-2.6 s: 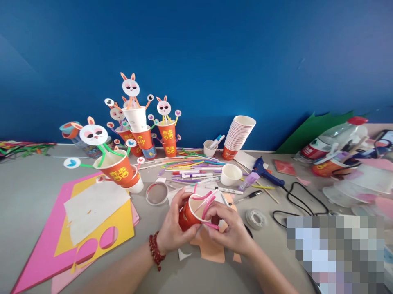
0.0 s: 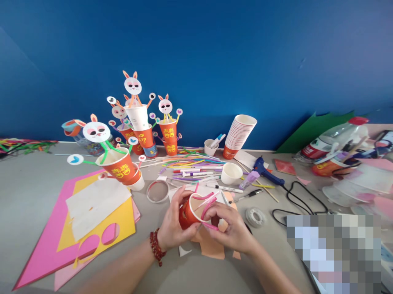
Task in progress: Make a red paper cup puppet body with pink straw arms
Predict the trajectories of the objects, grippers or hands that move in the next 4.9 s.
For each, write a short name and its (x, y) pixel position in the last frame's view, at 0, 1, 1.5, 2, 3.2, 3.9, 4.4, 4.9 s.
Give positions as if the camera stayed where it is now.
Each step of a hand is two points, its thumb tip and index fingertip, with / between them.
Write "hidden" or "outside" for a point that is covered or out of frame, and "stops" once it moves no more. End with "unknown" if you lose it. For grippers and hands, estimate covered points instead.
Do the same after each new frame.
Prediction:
red paper cup with pink straws: (192, 212) (192, 213) (188, 212) (189, 211) (189, 211) (188, 210) (189, 210) (194, 220)
left hand: (198, 224)/(185, 187) (200, 226)/(184, 187) (196, 221)/(179, 186) (196, 221)/(176, 186) (198, 220)/(177, 185) (198, 220)/(176, 185) (198, 221)/(178, 186) (196, 235)/(184, 187)
right hand: (209, 227)/(206, 224) (207, 228)/(206, 226) (211, 222)/(207, 212) (206, 249)/(195, 231) (202, 248)/(193, 229) (203, 247)/(194, 226) (202, 247)/(193, 227) (222, 226)/(217, 222)

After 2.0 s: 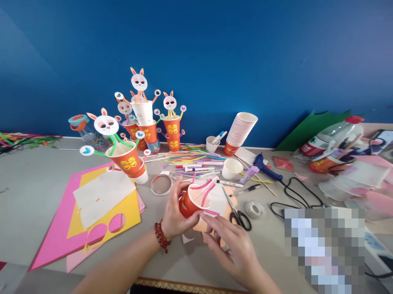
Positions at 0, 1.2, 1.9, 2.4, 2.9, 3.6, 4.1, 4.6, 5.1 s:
red paper cup with pink straws: (193, 201) (193, 201) (192, 200) (193, 201) (198, 208) (194, 219) (201, 216) (203, 206) (204, 205)
left hand: (199, 210)/(181, 178) (201, 210)/(181, 177) (201, 209)/(181, 177) (201, 210)/(182, 178) (200, 222)/(188, 179) (183, 210)/(209, 195) (190, 204)/(208, 198) (189, 193)/(202, 190) (190, 194)/(198, 189)
right hand: (209, 234)/(199, 218) (205, 235)/(197, 216) (206, 233)/(198, 214) (205, 233)/(197, 214) (224, 215)/(219, 211) (209, 240)/(201, 200) (208, 232)/(206, 199) (203, 215)/(209, 195) (209, 216)/(209, 192)

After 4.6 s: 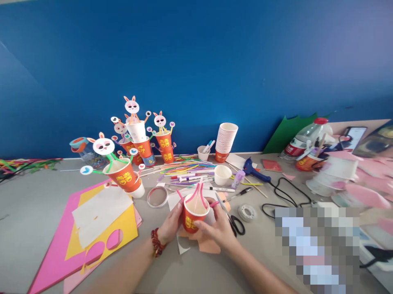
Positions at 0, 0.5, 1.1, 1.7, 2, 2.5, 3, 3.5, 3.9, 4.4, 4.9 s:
red paper cup with pink straws: (196, 214) (196, 213) (195, 225) (184, 212) (183, 214) (186, 219) (181, 216) (184, 219) (176, 213) (183, 206) (192, 209)
left hand: (181, 203)/(195, 198) (182, 203)/(191, 198) (182, 198)/(184, 194) (176, 206)/(186, 198) (173, 203)/(187, 202) (175, 205)/(192, 208) (172, 199)/(192, 201) (175, 203)/(193, 208) (166, 199)/(184, 198) (180, 212)/(180, 190) (189, 213)/(189, 196)
right hand: (195, 222)/(201, 202) (200, 223)/(201, 199) (200, 237)/(197, 206) (201, 217)/(200, 199) (203, 208)/(202, 198) (202, 201)/(200, 205) (210, 194)/(210, 198) (200, 200)/(198, 207) (220, 196)/(218, 199) (223, 194)/(220, 190) (192, 214)/(190, 197)

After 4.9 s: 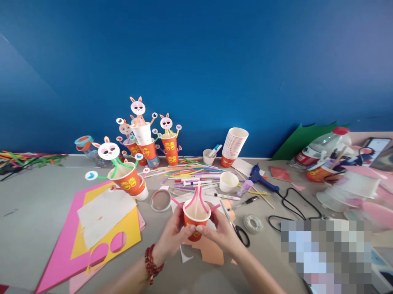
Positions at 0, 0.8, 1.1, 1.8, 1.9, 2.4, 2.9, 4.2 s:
red paper cup with pink straws: (196, 219) (202, 229) (201, 229) (201, 229) (201, 229) (160, 213) (159, 207) (159, 199)
white paper sheet with cut edge: (182, 201) (182, 201) (182, 201) (182, 201) (182, 201) (182, 201) (182, 201) (197, 214)
left hand: (194, 224)/(194, 205) (204, 245)/(203, 213) (204, 245)/(203, 215) (204, 244)/(203, 214) (204, 245)/(202, 214) (160, 213)/(159, 198) (160, 205)/(160, 200) (210, 272)/(216, 234)
right hand: (198, 226)/(195, 205) (211, 207)/(211, 205) (208, 205)/(214, 212) (209, 204)/(214, 211) (210, 206)/(208, 200) (209, 220)/(208, 221) (218, 232)/(217, 236) (226, 228)/(220, 227)

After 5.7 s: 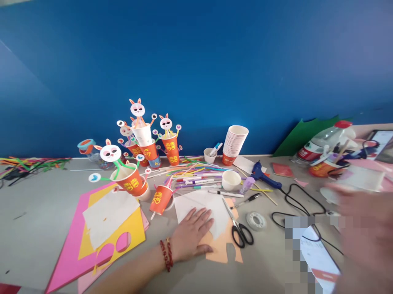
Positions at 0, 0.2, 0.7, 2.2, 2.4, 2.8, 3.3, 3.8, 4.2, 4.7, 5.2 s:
short white paper cup: (232, 180) (232, 180) (232, 180) (232, 180) (232, 180) (229, 179) (210, 209) (207, 210) (203, 219) (201, 222) (202, 223)
white paper sheet with cut edge: (201, 208) (201, 208) (201, 208) (201, 208) (201, 208) (201, 208) (195, 214) (195, 210) (202, 203) stops
left hand: (212, 254)/(214, 221) (212, 252)/(214, 221) (208, 233)/(202, 236) (201, 246)/(203, 224) (198, 238)/(203, 222) (189, 237)/(200, 229) (186, 244)/(196, 229) (194, 249)/(194, 214) (196, 241)/(192, 210) (197, 233)/(200, 207) (195, 231)/(201, 206)

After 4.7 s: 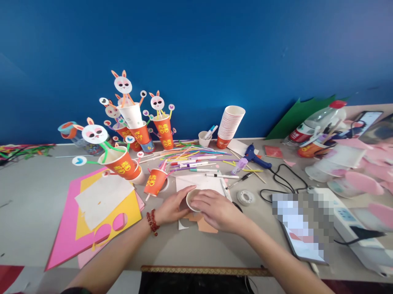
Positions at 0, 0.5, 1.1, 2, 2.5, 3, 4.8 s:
black pen: (242, 179) (242, 179) (242, 179) (242, 179) (233, 184) (298, 192) hidden
left hand: (192, 210)/(195, 187) (190, 208)/(196, 186) (190, 210)/(195, 186) (192, 211)/(197, 214) stops
right hand: (204, 210)/(193, 208) (212, 209)/(198, 196) (202, 212)/(197, 191) (237, 186)/(231, 182) (237, 183)/(231, 183) (303, 196)/(302, 196) unknown

